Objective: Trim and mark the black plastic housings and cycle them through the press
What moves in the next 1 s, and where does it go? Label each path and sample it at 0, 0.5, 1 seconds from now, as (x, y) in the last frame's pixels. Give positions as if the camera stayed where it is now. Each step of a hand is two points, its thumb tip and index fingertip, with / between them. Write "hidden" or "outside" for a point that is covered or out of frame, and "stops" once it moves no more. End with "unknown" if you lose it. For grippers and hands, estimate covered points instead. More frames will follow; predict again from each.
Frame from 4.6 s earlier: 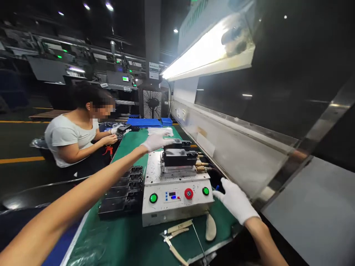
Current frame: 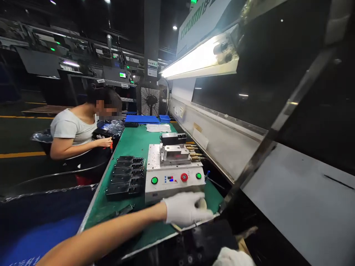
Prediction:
black plastic housing: hidden outside (175, 145)
left hand: (210, 211)/(204, 201) (183, 258)/outside (170, 142)/(169, 139)

